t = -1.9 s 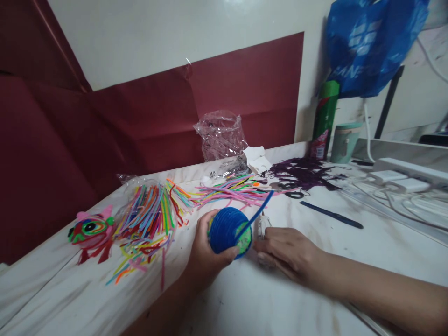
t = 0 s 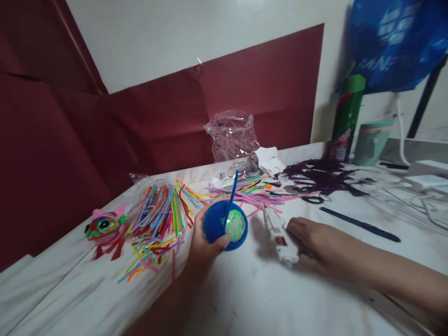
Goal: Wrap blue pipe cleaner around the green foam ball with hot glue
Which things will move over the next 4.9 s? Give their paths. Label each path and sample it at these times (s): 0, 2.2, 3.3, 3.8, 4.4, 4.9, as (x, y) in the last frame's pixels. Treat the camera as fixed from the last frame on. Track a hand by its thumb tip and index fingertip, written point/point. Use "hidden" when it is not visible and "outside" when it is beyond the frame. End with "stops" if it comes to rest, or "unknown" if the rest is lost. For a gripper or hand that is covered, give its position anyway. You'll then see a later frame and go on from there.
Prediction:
white hot glue gun: (281, 240) (298, 252) (301, 241) (298, 252) (301, 242) (300, 241)
left hand: (229, 234)/(211, 207) (232, 243)/(210, 206) stops
right hand: (300, 252)/(292, 249) (295, 262)/(291, 269) (291, 257)/(283, 260) (290, 269)/(289, 275) (290, 259)/(284, 263) (291, 258)/(286, 264)

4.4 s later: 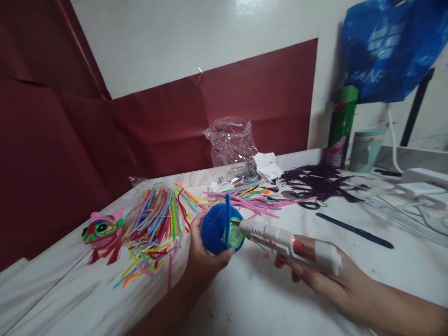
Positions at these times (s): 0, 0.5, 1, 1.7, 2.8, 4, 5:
white hot glue gun: (294, 247) (294, 247) (287, 263) (289, 252) (287, 258) (293, 246) (293, 255)
right hand: (284, 265)/(279, 268) (286, 264)/(281, 270) (289, 275)/(291, 288) (286, 268)/(286, 276) (283, 267)/(286, 277) (285, 258)/(281, 265) (286, 270)/(286, 277)

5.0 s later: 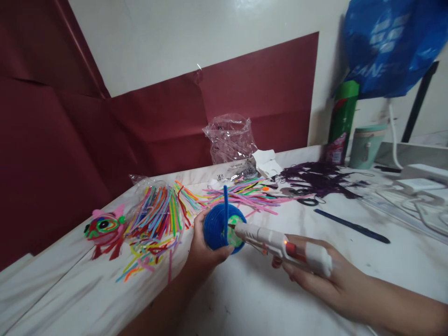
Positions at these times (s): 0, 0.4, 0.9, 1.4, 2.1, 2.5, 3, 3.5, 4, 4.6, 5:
green foam ball wrapped in blue pipe cleaner: (225, 229) (224, 228) (217, 225) (231, 233) (250, 244) (252, 244) (251, 247) stops
left hand: (234, 246)/(211, 212) (233, 245)/(211, 211) (224, 232)/(204, 208) (238, 250)/(217, 214) (254, 265)/(236, 223) (255, 268)/(236, 224) (252, 263)/(235, 228) (250, 260)/(235, 228) (249, 252)/(236, 224) (248, 245)/(236, 228) (261, 261)/(237, 226)
right hand: (281, 264)/(281, 271) (284, 258)/(282, 264) (289, 248)/(290, 249) (283, 234)/(286, 244) (259, 268)/(256, 224) (261, 266)/(257, 227) (256, 267)/(252, 232) (256, 265)/(255, 236) (258, 261)/(257, 227) (260, 267)/(254, 233) (257, 263)/(254, 228)

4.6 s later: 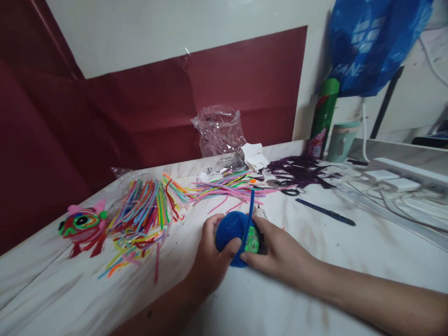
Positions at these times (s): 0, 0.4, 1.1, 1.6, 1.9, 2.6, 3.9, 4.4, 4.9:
green foam ball wrapped in blue pipe cleaner: (237, 238) (236, 238) (233, 234) (225, 227) (220, 224) (221, 225) (210, 218) stops
white hot glue gun: (262, 240) (262, 240) (262, 240) (262, 240) (266, 235) (264, 236) (271, 203) (266, 214) (264, 227)
left hand: (234, 234)/(223, 219) (245, 248)/(224, 217) (230, 229)/(223, 214) (223, 227)/(213, 209) (218, 222)/(209, 205) (222, 231)/(207, 207) (213, 222)/(195, 202) (217, 228)/(199, 204) (220, 230)/(201, 203)
right hand: (244, 254)/(240, 223) (242, 250)/(240, 218) (247, 247)/(244, 226) (260, 220)/(266, 231) (261, 214)/(269, 231) (257, 224)/(267, 243) (268, 215)/(260, 224) (265, 227)/(257, 235) (265, 242)/(255, 248)

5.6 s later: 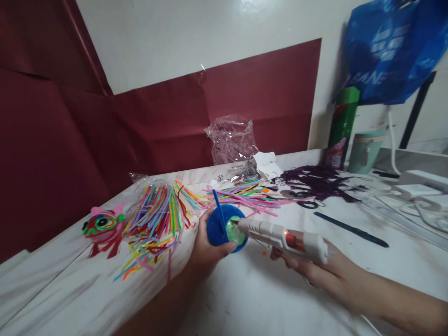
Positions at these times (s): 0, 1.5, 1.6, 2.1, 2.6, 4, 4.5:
left hand: (236, 244)/(214, 211) (237, 246)/(214, 210) (237, 246)/(214, 211) (228, 235)/(210, 210) (229, 234)/(212, 213) (236, 246)/(215, 212) (237, 249)/(216, 213)
right hand: (282, 257)/(274, 263) (286, 264)/(289, 276) (285, 262)/(284, 270) (285, 264)/(284, 271) (284, 246)/(279, 256) (281, 252)/(279, 262) (282, 266)/(282, 276)

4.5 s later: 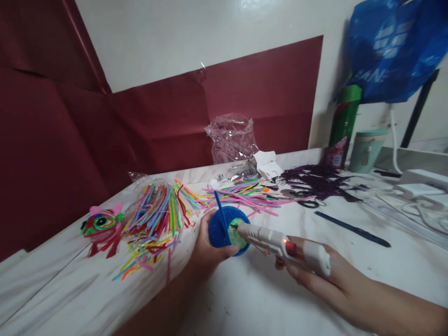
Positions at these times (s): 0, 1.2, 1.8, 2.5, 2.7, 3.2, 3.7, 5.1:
green foam ball wrapped in blue pipe cleaner: (230, 231) (230, 231) (232, 233) (230, 232) (228, 230) (221, 224) (219, 226) (232, 237)
white hot glue gun: (287, 247) (289, 253) (285, 259) (290, 246) (295, 237) (305, 246) (311, 251) (311, 251)
left hand: (237, 249)/(216, 212) (237, 250)/(218, 213) (239, 248)/(219, 213) (239, 250)/(220, 213) (236, 245)/(215, 211) (229, 232)/(210, 207) (226, 235)/(209, 207) (242, 251)/(222, 214)
right hand: (283, 266)/(284, 277) (290, 267)/(294, 281) (288, 271)/(295, 287) (286, 262)/(283, 268) (291, 249)/(291, 259) (307, 253)/(309, 253) unknown

